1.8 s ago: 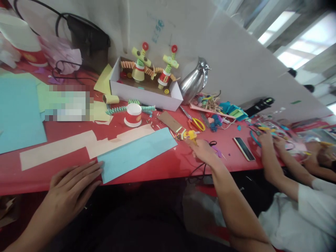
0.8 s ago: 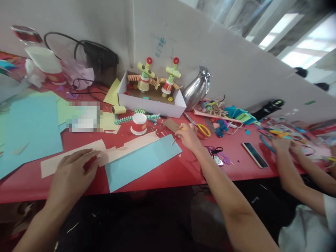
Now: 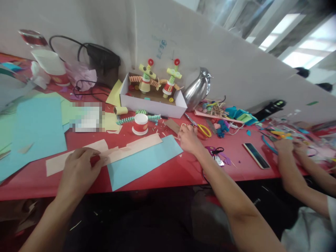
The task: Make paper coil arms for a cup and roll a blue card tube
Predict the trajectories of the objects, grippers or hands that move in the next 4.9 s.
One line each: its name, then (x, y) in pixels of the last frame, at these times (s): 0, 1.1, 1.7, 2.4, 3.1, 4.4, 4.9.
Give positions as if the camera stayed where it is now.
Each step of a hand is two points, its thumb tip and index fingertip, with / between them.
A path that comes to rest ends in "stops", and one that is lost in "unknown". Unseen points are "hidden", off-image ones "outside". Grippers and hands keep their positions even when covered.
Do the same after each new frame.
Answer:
yellow hot glue gun: hidden (187, 133) (187, 133) (187, 133) (187, 133) (195, 133) (149, 161)
long peach paper strip: (132, 148) (145, 158) (145, 161) (147, 158) (149, 157) (143, 160) (143, 160)
left hand: (104, 156)/(99, 156) (117, 169)/(114, 162) (126, 173)/(132, 171) (137, 171)/(140, 167) (146, 173)/(143, 165) (113, 193)/(118, 175) (112, 192)/(118, 177)
right hand: (182, 137)/(180, 138) (169, 149)/(170, 145) (158, 158)/(151, 158) (158, 155)/(152, 152) (161, 153)/(161, 151) (186, 137)/(185, 137) (143, 172)/(145, 175)

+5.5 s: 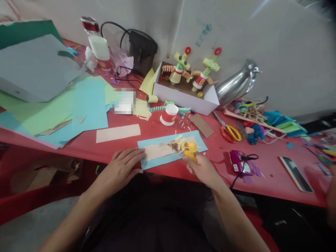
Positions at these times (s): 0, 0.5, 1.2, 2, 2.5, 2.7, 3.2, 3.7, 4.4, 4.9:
yellow hot glue gun: (189, 148) (181, 148) (178, 151) (202, 144) (201, 138) (192, 141) (226, 138) (222, 148) (191, 149) (185, 145)
short peach paper strip: (118, 133) (118, 133) (118, 133) (118, 133) (118, 133) (118, 133) (118, 133) (131, 120) (123, 139) (120, 142)
left hand: (141, 169)/(146, 155) (142, 169)/(147, 154) (141, 169)/(146, 154) (141, 169)/(146, 152) (141, 169)/(146, 152) (141, 169)/(147, 152) (124, 146)/(128, 140) (121, 126)/(118, 127) (113, 142)/(107, 140) (112, 143)/(106, 140)
right hand: (182, 155)/(184, 161) (175, 156)/(176, 157) (173, 158)/(171, 153) (198, 148)/(197, 154) (197, 143)/(196, 150) (187, 146)/(187, 151) (216, 142)/(214, 150) (219, 150)/(212, 157) (188, 155)/(189, 164) (179, 152)/(178, 155)

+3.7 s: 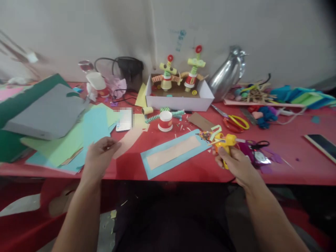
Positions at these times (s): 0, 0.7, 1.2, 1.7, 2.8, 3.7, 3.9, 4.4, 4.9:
yellow hot glue gun: (224, 143) (192, 150) (185, 148) (179, 146) (181, 143) (181, 142) (169, 147) (169, 142) (186, 132)
short peach paper strip: (131, 136) (127, 153) (125, 157) (139, 155) stops
left hand: (123, 143)/(121, 144) (119, 158)/(114, 158) (118, 159)/(113, 158) (136, 165)/(144, 160) (143, 165)/(145, 159) stops
right hand: (219, 146)/(216, 154) (189, 157)/(193, 166) (179, 156)/(182, 158) (174, 152)/(180, 158) (177, 148)/(182, 155) (174, 149)/(180, 156) (166, 153)/(174, 158) (165, 148)/(175, 156) (180, 138)/(187, 145)

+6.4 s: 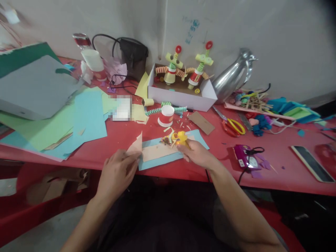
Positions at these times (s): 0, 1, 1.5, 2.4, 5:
yellow hot glue gun: (180, 138) (203, 133) (193, 122) (203, 124) (205, 121)
right hand: (174, 146)/(179, 152) (200, 139)/(203, 148) (192, 123)/(199, 133) (202, 129)/(215, 136) (203, 124)/(210, 133)

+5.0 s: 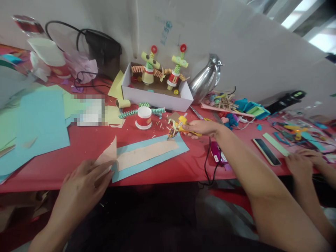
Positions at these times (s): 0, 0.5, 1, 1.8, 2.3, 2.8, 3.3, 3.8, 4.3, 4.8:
yellow hot glue gun: (181, 124) (192, 145) (183, 163) (179, 172) (171, 164) (215, 150) (194, 136) (188, 144) (186, 148) (187, 148)
short peach paper strip: hidden hidden hidden (111, 154) (110, 154) (128, 154) (147, 154) (152, 151) (155, 142) (154, 150)
right hand: (179, 128)/(186, 135) (191, 150)/(195, 157) (174, 171)/(177, 175) (172, 179)/(175, 179) (170, 170)/(173, 175) (204, 151)/(203, 150) (176, 140)/(183, 139) (175, 149)/(177, 149) stops

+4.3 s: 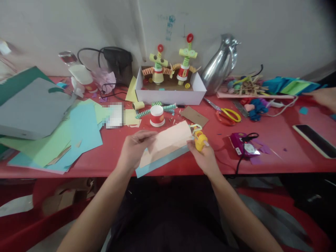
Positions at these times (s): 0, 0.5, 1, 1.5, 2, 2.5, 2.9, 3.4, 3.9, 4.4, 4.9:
yellow hot glue gun: (200, 140) (201, 140) (201, 141) (200, 140) (208, 145) (181, 157) (182, 155) (191, 151) (203, 136) (205, 138) (212, 141)
short peach paper strip: (170, 137) (170, 144) (170, 144) (170, 143) stops
left hand: (154, 138)/(155, 134) (165, 153)/(167, 147) (183, 163)/(171, 148) (184, 160)/(172, 146) (168, 162)/(166, 150) (147, 174)/(145, 161) (156, 170)/(153, 157) (157, 170)/(154, 157) (177, 164)/(171, 149) (176, 159)/(169, 144) (176, 161)/(168, 144)
right hand: (189, 143)/(190, 142) (190, 143)/(190, 142) (189, 143)/(190, 142) (189, 144)/(189, 143) (197, 149)/(197, 154) (174, 164)/(182, 175) (172, 164)/(182, 174) (185, 156)/(193, 166) (195, 141)/(201, 153) (199, 138)/(200, 149) (203, 145)/(209, 158)

